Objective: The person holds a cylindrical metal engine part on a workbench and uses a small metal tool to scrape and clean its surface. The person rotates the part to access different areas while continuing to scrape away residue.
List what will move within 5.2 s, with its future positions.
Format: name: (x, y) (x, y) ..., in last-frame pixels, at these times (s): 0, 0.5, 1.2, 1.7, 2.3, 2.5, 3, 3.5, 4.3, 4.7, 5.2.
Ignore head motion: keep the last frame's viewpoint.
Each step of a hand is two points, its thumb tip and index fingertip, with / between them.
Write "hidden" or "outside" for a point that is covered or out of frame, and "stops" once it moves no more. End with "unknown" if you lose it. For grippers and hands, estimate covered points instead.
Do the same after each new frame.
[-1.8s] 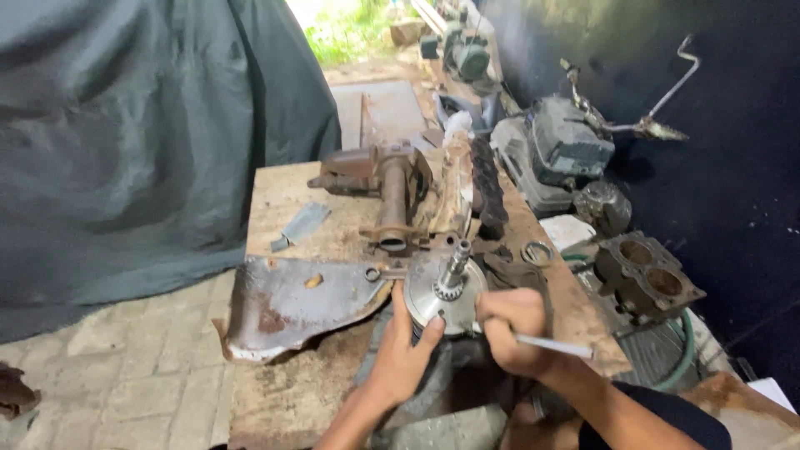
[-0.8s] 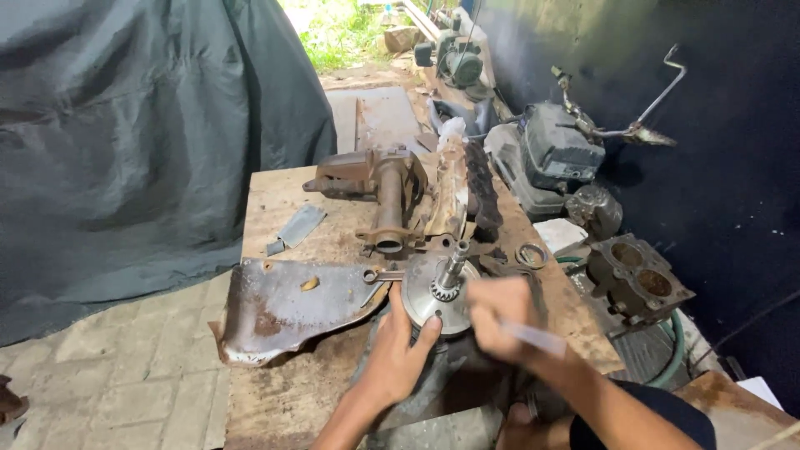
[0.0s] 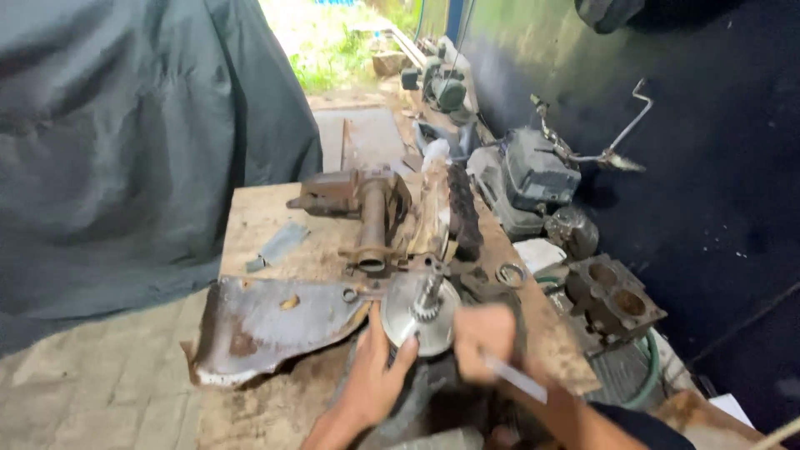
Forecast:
thin grey scraping tool: (498, 366) (502, 323) (492, 304) (485, 364) (495, 317) (489, 365) (509, 313) (496, 303) (488, 304) (489, 305) (499, 276)
right hand: (458, 335)/(467, 349) (473, 310)/(473, 328) (463, 287)/(457, 300) (447, 334)/(453, 348) (466, 298)/(465, 306) (448, 341)/(447, 350) (474, 297)/(477, 309) (461, 318)/(467, 339) (447, 312)/(439, 318) (451, 311)/(443, 321) (465, 282)/(466, 296)

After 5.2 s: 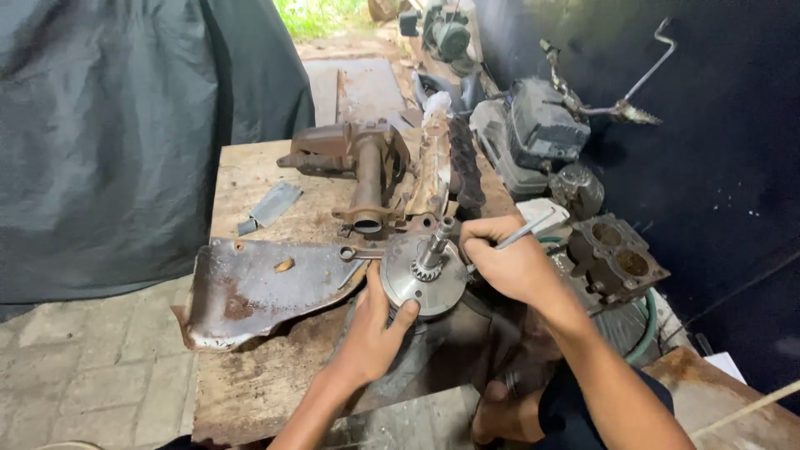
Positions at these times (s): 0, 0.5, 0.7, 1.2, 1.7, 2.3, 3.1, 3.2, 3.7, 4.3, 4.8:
thin grey scraping tool: (510, 239) (502, 271) (515, 247) (511, 272) (498, 277) (519, 251) (505, 275) (491, 304) (514, 257) (510, 285) (508, 262)
right hand: (473, 245)/(474, 260) (461, 279)/(452, 284) (480, 251)/(479, 262) (469, 272)/(453, 290) (455, 283)/(449, 300) (481, 250)/(471, 266) (477, 265)/(467, 281) (455, 295)/(458, 306) (481, 244)/(467, 250) (468, 292)/(469, 303) (473, 262)/(464, 276)

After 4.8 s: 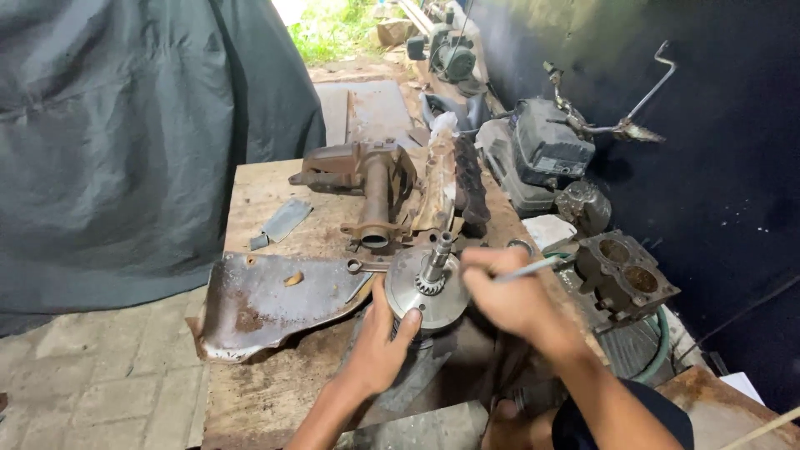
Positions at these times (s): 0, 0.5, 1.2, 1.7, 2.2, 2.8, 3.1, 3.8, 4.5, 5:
thin grey scraping tool: (511, 275) (509, 260) (516, 264) (502, 336) (503, 309) (497, 340) (511, 310) (524, 314) (526, 256) (515, 286)
left hand: (414, 309)/(402, 272) (415, 310)/(400, 273) (414, 309)/(391, 264) (408, 307)/(396, 265) (409, 303)/(397, 264) (415, 305)/(404, 271) (414, 304)/(400, 267) (421, 297)/(400, 260) (423, 293)/(395, 261) (415, 297)/(395, 259)
right hand: (477, 274)/(469, 288) (476, 261)/(468, 278) (478, 259)/(466, 273) (457, 314)/(463, 324) (465, 291)/(470, 308) (457, 312)/(463, 322) (473, 292)/(477, 312) (483, 284)/(485, 313) (487, 257)/(476, 273) (478, 287)/(458, 304)

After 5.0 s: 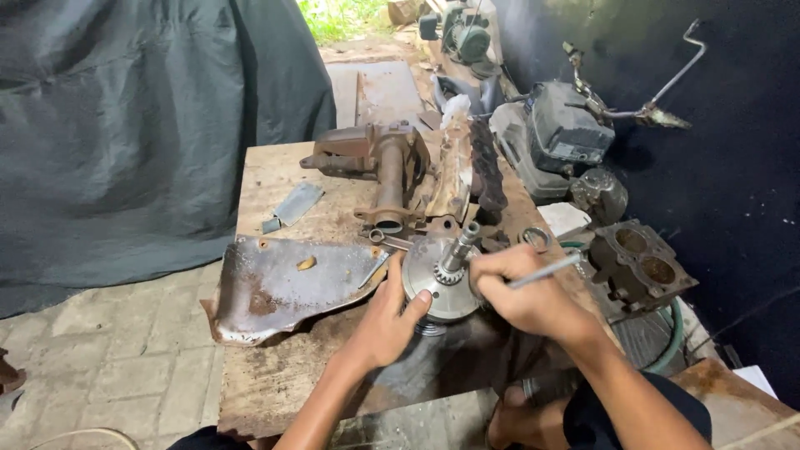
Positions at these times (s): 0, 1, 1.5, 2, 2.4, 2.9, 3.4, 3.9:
thin grey scraping tool: (528, 279) (509, 290) (537, 315) (560, 282) (524, 275) (505, 295) (521, 275) (533, 251)
right hand: (489, 279)/(469, 296) (472, 290)/(444, 291) (486, 303)/(470, 317) (544, 258)/(505, 274) (508, 265)/(492, 274) (488, 285)/(481, 300) (504, 270)/(492, 284) (516, 249)/(500, 261)

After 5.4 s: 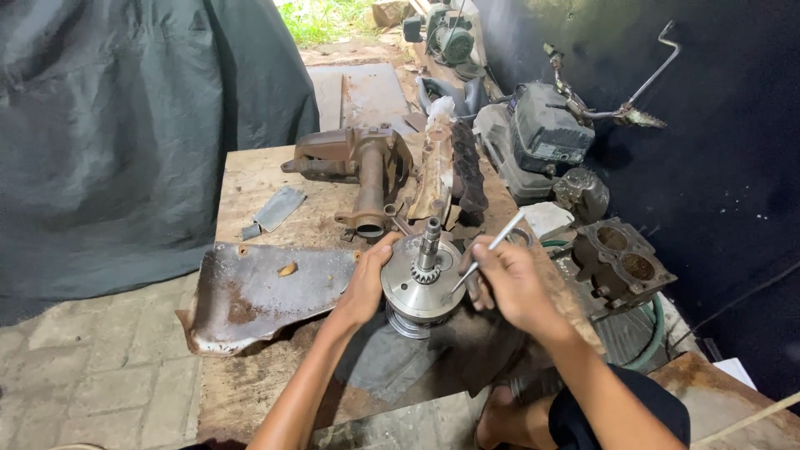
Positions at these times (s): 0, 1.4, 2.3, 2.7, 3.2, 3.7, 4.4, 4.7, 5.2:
thin grey scraping tool: (488, 250) (512, 314) (481, 266) (497, 265) (510, 226) (516, 253) (508, 273) (508, 259) (513, 254)
left hand: (390, 244)/(413, 230) (420, 302)/(388, 249) (417, 307)/(387, 251) (417, 309)/(387, 251) (428, 297)/(390, 244) stops
right hand: (481, 244)/(467, 270) (482, 288)/(476, 306) (452, 266)/(452, 275) (469, 270)/(464, 283) (492, 229)/(468, 236) (494, 257)/(462, 260) (491, 252)/(468, 275) (484, 240)/(474, 266) (482, 248)/(470, 268)

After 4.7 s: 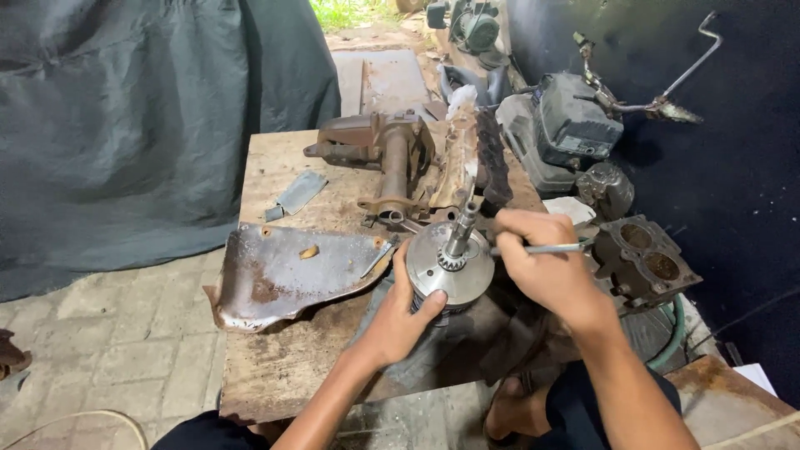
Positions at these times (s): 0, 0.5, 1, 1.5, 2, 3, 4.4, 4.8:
thin grey scraping tool: (538, 250) (542, 246) (544, 244) (536, 261) (551, 222) (516, 282) (534, 325) hidden
left hand: (449, 282)/(413, 230) (449, 283)/(415, 230) (449, 285)/(414, 232) (449, 286)/(414, 231) (445, 291)/(414, 232) (461, 314)/(410, 233) stops
right hand: (513, 230)/(501, 255) (510, 238)/(496, 258) (519, 232)/(502, 251) (512, 263)/(498, 281) (522, 222)/(510, 233) (483, 282)/(467, 277) (522, 302)/(503, 297) (502, 288)/(498, 297)

